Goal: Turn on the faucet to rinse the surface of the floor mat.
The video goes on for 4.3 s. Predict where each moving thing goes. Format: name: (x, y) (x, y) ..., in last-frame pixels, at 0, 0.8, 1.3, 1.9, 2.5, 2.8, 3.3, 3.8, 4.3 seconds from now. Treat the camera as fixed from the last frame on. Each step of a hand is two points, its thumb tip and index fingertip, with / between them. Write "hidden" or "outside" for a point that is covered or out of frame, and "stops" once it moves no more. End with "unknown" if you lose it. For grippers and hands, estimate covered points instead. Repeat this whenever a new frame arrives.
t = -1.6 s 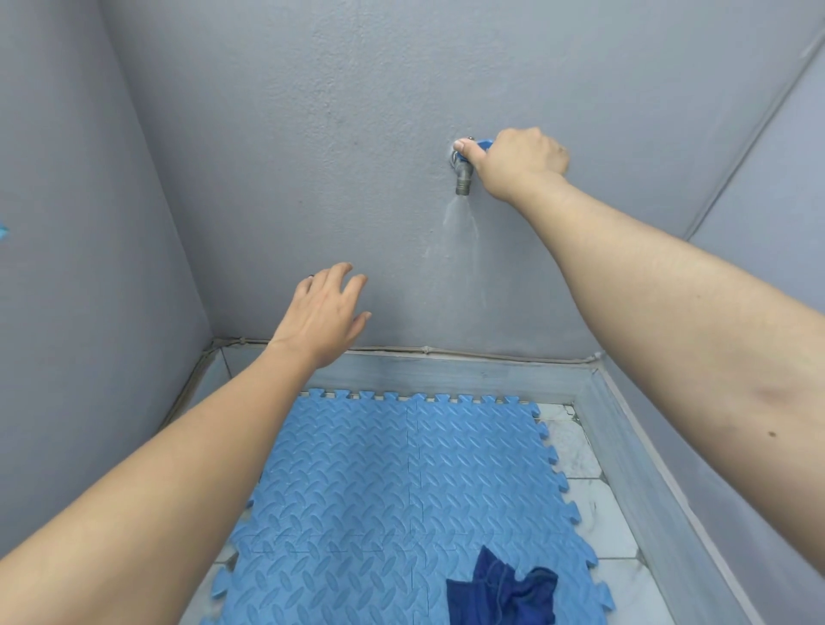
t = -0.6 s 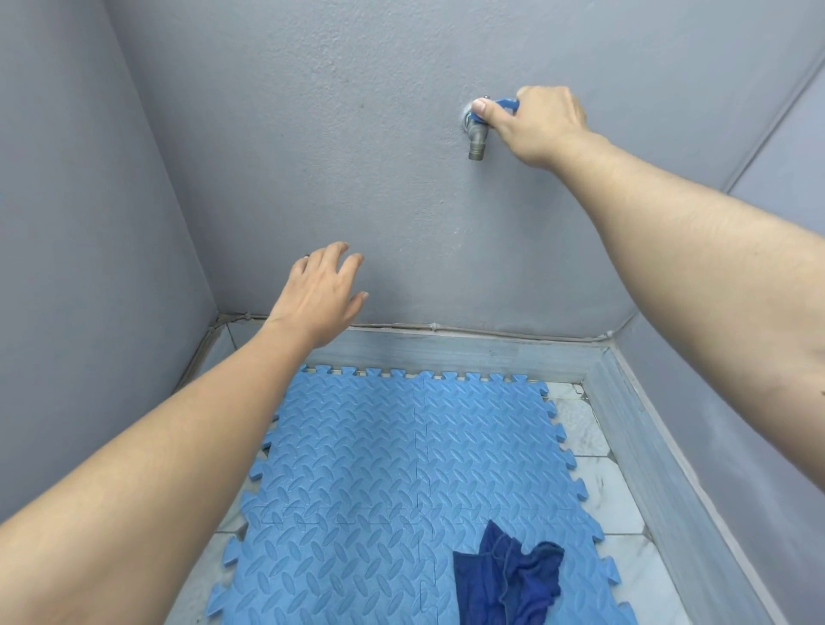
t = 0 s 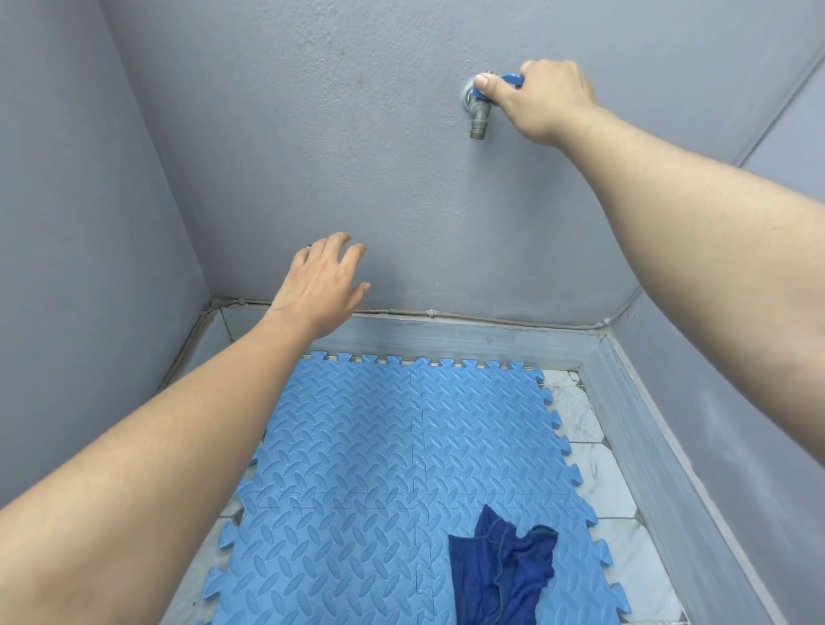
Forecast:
dark blue rag: (501, 570) (481, 549) (476, 396) (350, 369) (510, 399) (380, 463) (486, 525) outside outside
faucet with blue lever handle: (500, 85) (488, 103) hidden hidden hidden hidden hidden hidden hidden
left hand: (364, 281)/(355, 245) (300, 439)/(290, 411) (298, 445)/(300, 419) (274, 437)/(264, 412) (281, 435)/(265, 414) (281, 436)/(268, 421) (284, 494)/(264, 461) (288, 511)/(268, 476) (309, 524)/(273, 483)
right hand: (480, 76)/(524, 102) (471, 557)/(482, 520) (490, 388)/(498, 378) (346, 373)/(359, 356) (522, 408)/(532, 396) (360, 499)/(366, 467) (493, 524)/(508, 497) outside outside

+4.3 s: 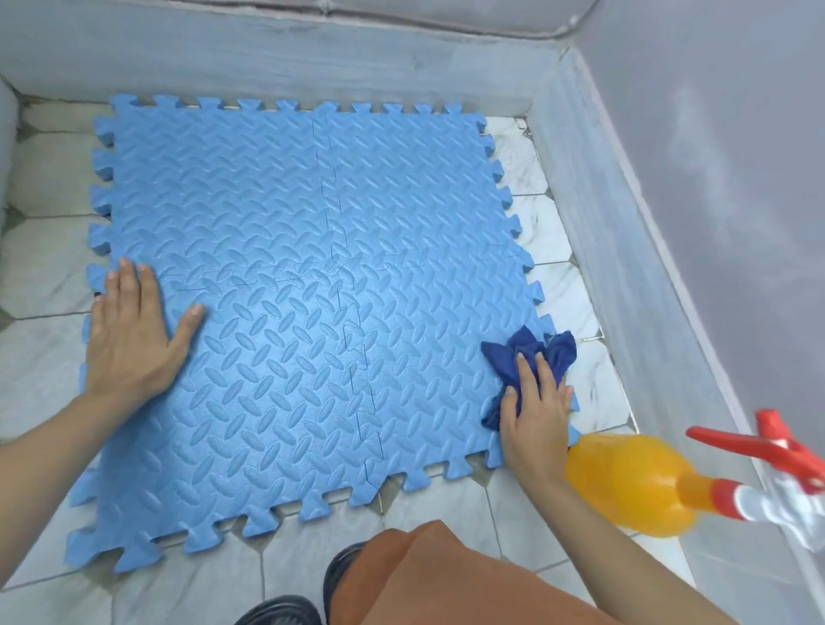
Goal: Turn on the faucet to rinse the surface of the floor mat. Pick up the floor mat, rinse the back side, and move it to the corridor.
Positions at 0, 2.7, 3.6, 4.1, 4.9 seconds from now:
blue foam floor mat: (329, 286) (329, 286) (319, 240) outside outside
dark blue rag: (526, 370) (639, 415) (639, 415) hidden hidden
left hand: (200, 304)/(139, 269) (179, 302)/(109, 272) (51, 167)/(59, 204) outside outside
right hand: (513, 385)/(519, 360) (517, 318)/(522, 278) (536, 181)/(536, 230) (598, 4)/(578, 47) outside

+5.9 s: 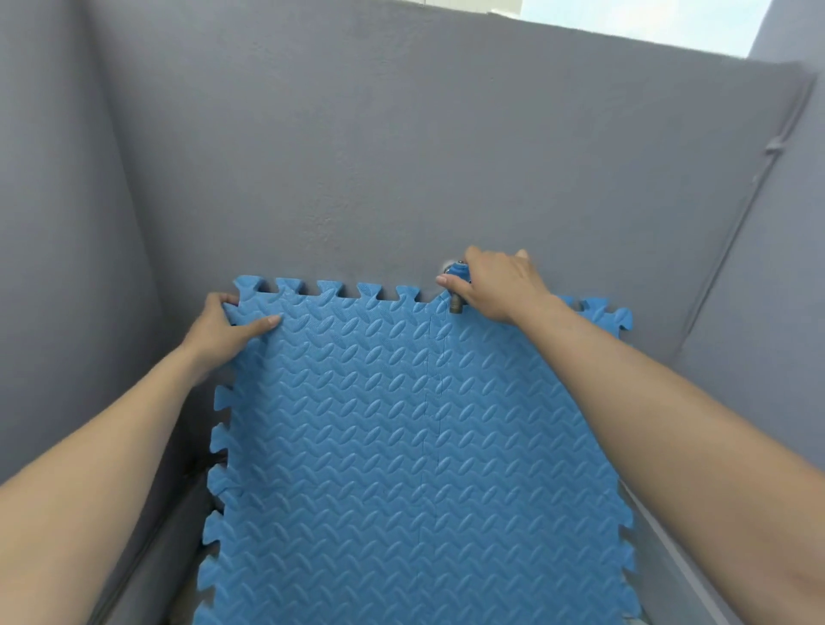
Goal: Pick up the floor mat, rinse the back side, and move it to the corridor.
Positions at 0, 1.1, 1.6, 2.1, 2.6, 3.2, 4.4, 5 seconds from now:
blue foam floor mat: (423, 474) (465, 478) (469, 484) (459, 487) (373, 483) (437, 493) (426, 503) (430, 501)
faucet with blue lever handle: (460, 272) (459, 271) (455, 272) (453, 272) (457, 271) (475, 271) (479, 271) (468, 272)
left hand: (281, 318)/(238, 304) (347, 311)/(324, 310) (352, 312)/(330, 311) (331, 318)/(309, 317) (208, 292)/(182, 289) (290, 304)/(262, 307) (283, 303)/(250, 305) (280, 311)/(251, 311)
right hand: (439, 271)/(475, 272) (442, 271)/(474, 274) (439, 270)/(473, 263) (438, 269)/(474, 262) (443, 268)/(480, 262) (358, 480)/(383, 434) (520, 277)/(545, 248) (485, 268)/(500, 284)

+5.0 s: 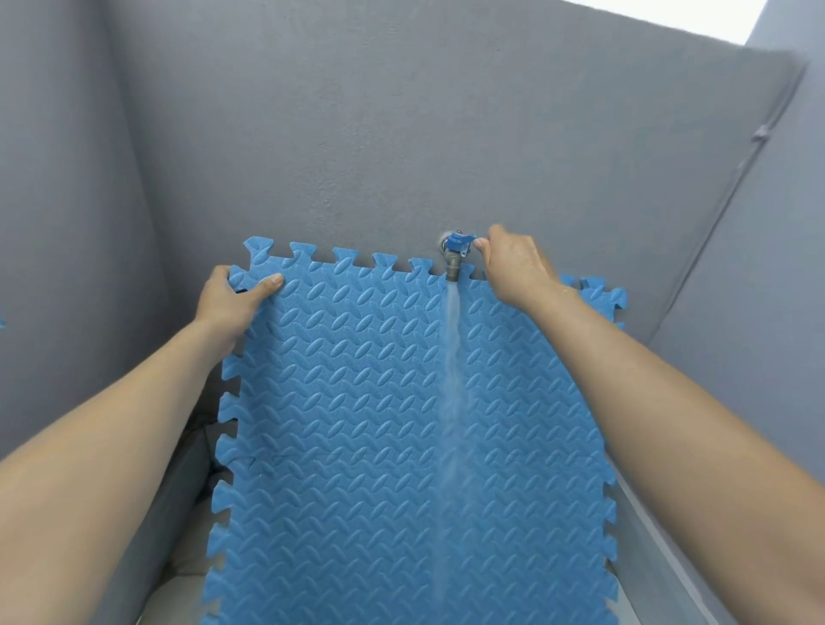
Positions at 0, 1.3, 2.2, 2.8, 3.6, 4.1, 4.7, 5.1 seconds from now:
blue foam floor mat: (419, 457) (418, 456) (422, 467) (394, 523) hidden hidden hidden hidden
left hand: (283, 270)/(253, 270) (283, 272)/(256, 273) (283, 352)/(272, 356) (220, 398)/(165, 416) unknown
right hand: (481, 237)/(494, 254) (481, 234)/(497, 250) (580, 379)/(590, 387) (587, 444)/(591, 456) outside outside unknown

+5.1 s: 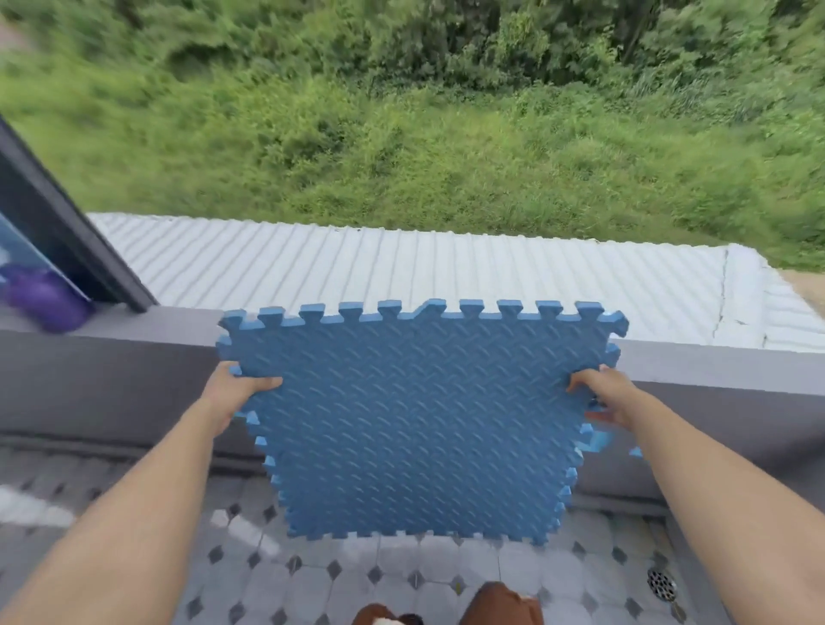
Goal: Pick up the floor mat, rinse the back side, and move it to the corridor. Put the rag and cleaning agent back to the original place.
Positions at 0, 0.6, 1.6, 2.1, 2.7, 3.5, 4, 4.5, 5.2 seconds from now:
blue foam floor mat: (419, 428) (241, 492) (208, 604) (249, 601) (252, 608) (268, 596) (268, 596) (268, 596) hidden
left hand: (287, 380)/(269, 371) outside outside outside outside (45, 606)/(39, 607) (142, 517)/(136, 511) (407, 410)/(405, 410) (656, 587)/(655, 577)
right hand: (569, 385)/(573, 376) (314, 373)/(315, 363) (188, 491)/(194, 484) (189, 491)/(198, 477) (211, 527)/(208, 509) (146, 529)/(159, 511) (242, 498)/(267, 464) (540, 524)/(574, 516) outside

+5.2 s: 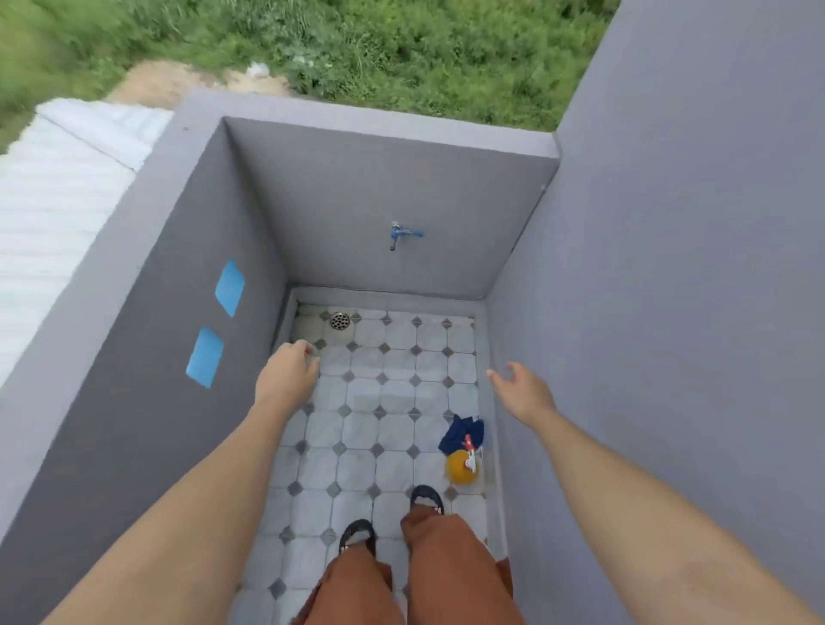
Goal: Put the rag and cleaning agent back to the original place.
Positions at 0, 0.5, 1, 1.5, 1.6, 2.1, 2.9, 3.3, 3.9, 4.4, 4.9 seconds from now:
dark blue rag: (462, 433) (462, 433) (462, 433) (464, 434) (465, 434) (455, 417) (444, 423) (457, 376) (437, 165) (357, 62) (372, 84)
yellow spray bottle with red trigger: (462, 464) (462, 464) (462, 464) (459, 471) (459, 473) (457, 476) (458, 463) (466, 442) (509, 235) (451, 124) (433, 97)
left hand: (312, 355)/(308, 351) (401, 338)/(393, 332) (436, 383)/(432, 376) (465, 425)/(455, 410) (461, 428)/(454, 420) (450, 406)/(444, 409) (451, 417)/(454, 412) (452, 369)/(456, 365) (432, 142)/(441, 142) (365, 59)/(374, 48) (360, 93)/(376, 71)
right hand: (491, 371)/(509, 365) (503, 411)/(516, 411) (460, 457)/(480, 452) (460, 456)/(467, 453) (461, 456)/(466, 455) (461, 448)/(460, 446) (463, 440)/(464, 441) (476, 408)/(477, 404) (529, 162)/(519, 173) (470, 15)/(467, 32) (436, 8)/(435, 14)

